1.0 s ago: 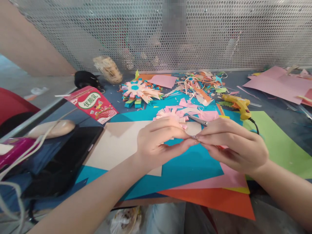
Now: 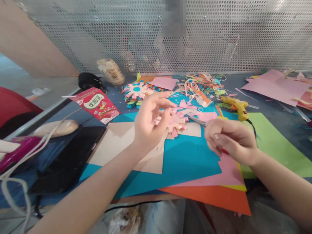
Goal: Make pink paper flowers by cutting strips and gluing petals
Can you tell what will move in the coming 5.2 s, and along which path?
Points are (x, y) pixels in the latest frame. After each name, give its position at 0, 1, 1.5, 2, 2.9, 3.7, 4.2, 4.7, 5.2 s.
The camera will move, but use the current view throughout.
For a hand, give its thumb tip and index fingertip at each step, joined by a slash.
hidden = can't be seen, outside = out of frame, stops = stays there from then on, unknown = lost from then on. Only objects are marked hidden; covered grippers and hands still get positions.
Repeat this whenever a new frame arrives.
pink and cream paper flower: (172, 121) (172, 121) (173, 125) (173, 126) (151, 99) (199, 88) (184, 95) (185, 102) (182, 106)
cream paper sheet: (124, 145) (124, 145) (124, 145) (124, 145) (148, 148) (161, 136) (159, 140) stops
left hand: (171, 109)/(173, 97) (168, 114)/(166, 107) (169, 121)/(171, 109) (170, 118)/(170, 106) (148, 86)/(143, 83) (164, 109)/(163, 115) (177, 111)/(173, 98) (177, 113)/(173, 103) (175, 110)/(171, 105)
right hand: (212, 138)/(218, 151) (206, 164)/(217, 154) unknown

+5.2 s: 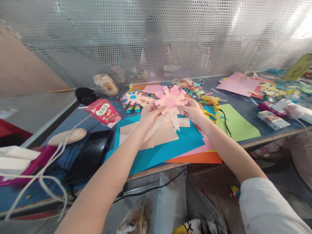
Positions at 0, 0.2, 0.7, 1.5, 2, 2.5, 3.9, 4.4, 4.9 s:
pink and cream paper flower: (171, 102) (170, 102) (171, 101) (198, 82) (205, 81) (203, 79) (208, 76) stops
pink paper scraps: (178, 107) (178, 107) (178, 107) (178, 107) (185, 111) (180, 101) hidden hidden hidden
left hand: (167, 107)/(163, 105) (167, 107)/(162, 104) (164, 105)/(161, 103) (167, 114)/(166, 109) (189, 111)/(180, 103) (179, 103)/(182, 102) (178, 104)/(180, 105) (185, 73)/(184, 72) (186, 109)/(185, 108)
right hand: (175, 106)/(178, 103) (176, 105)/(178, 102) (176, 105)/(179, 102) (202, 89)/(205, 92) (206, 88)/(210, 90) (204, 87)/(207, 89) (210, 84)/(213, 84) stops

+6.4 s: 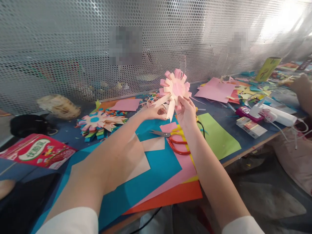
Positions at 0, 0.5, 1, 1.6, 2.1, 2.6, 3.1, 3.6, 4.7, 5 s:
pink and cream paper flower: (176, 88) (175, 89) (174, 90) (156, 99) (135, 141) (139, 123) (148, 105) (149, 102) (130, 128) (134, 126)
cream paper sheet: (129, 162) (129, 162) (129, 162) (129, 162) (129, 162) (109, 171) (108, 160) (112, 185) (124, 148) (131, 157)
left hand: (166, 119)/(167, 113) (159, 98)/(159, 98) unknown
right hand: (179, 97)/(184, 98) (179, 97)/(183, 98) (178, 98)/(183, 99) (164, 104)/(170, 104) (146, 131)/(149, 126) (150, 121)/(158, 119) (158, 107)/(163, 107) (160, 104)/(164, 103) (143, 126)/(147, 119) (145, 126)/(149, 121)

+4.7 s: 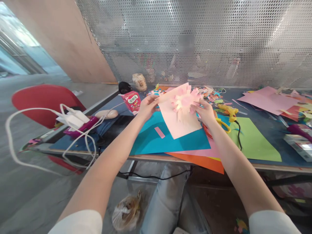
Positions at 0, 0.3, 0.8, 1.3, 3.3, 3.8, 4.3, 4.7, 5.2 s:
pink and cream paper flower: (186, 102) (188, 102) (181, 114) (181, 122) stops
cream paper sheet: (178, 114) (183, 120) (179, 136) stops
small blue paper piece: (144, 135) (144, 135) (144, 133) (159, 137) (177, 118) (185, 104) (175, 101) (175, 103) (172, 100)
left hand: (160, 99)/(159, 98) (153, 104)/(155, 98) (145, 135)/(149, 129) (159, 131)/(153, 121) (146, 116)/(134, 108) (185, 106)/(177, 111) (176, 106)/(168, 110) (181, 108)/(172, 111) (178, 105)/(169, 109)
right hand: (190, 106)/(193, 103) (191, 107)/(194, 105) (187, 114)/(190, 106) (167, 133)/(171, 133) (176, 115)/(183, 120) (186, 107)/(188, 110) (206, 105)/(204, 107) unknown

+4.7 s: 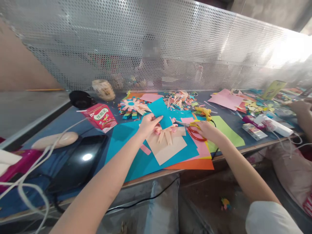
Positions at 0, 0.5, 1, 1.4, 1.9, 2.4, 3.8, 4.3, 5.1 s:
small blue paper piece: (160, 112) (158, 110) (157, 109) (155, 108) (155, 108) (156, 108) (161, 112) (163, 114) (163, 116)
red and yellow scissors: (197, 125) (198, 121) (195, 119) (178, 117) (178, 119) stops
left hand: (165, 116)/(156, 120) (161, 113)/(152, 119) (161, 112)/(155, 117) (158, 110)/(150, 116) (160, 111)/(152, 118) (160, 111)/(151, 118) (163, 112)/(155, 121) (164, 114)/(158, 122) (167, 115)/(159, 124)

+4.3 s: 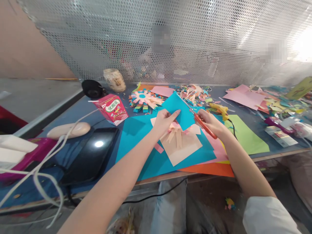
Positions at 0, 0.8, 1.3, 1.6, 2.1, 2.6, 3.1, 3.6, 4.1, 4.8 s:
small blue paper piece: (178, 110) (178, 112) (179, 114) (171, 106) (161, 103) (165, 105) (167, 105) (168, 103) (170, 101) (165, 97)
red and yellow scissors: (198, 118) (197, 118) (198, 117) (205, 112) (208, 126) (212, 127) (212, 127) (212, 127) (211, 127) (204, 114)
left hand: (180, 110)/(172, 118) (183, 112)/(172, 121) (184, 114)/(172, 121) (174, 107)/(167, 117) (164, 103)/(160, 112) (166, 105)/(161, 114) (169, 107)/(164, 113) (171, 108)/(162, 113) (172, 110)/(167, 113) (166, 103)/(163, 111)
right hand: (192, 119)/(202, 121) (191, 120)/(201, 121) (191, 119)/(201, 121) (196, 109)/(204, 114) (208, 124)/(212, 127) (191, 124)/(186, 123) (198, 103)/(193, 102) (205, 89)/(203, 87) (208, 127)/(212, 125) (192, 114)/(201, 114)

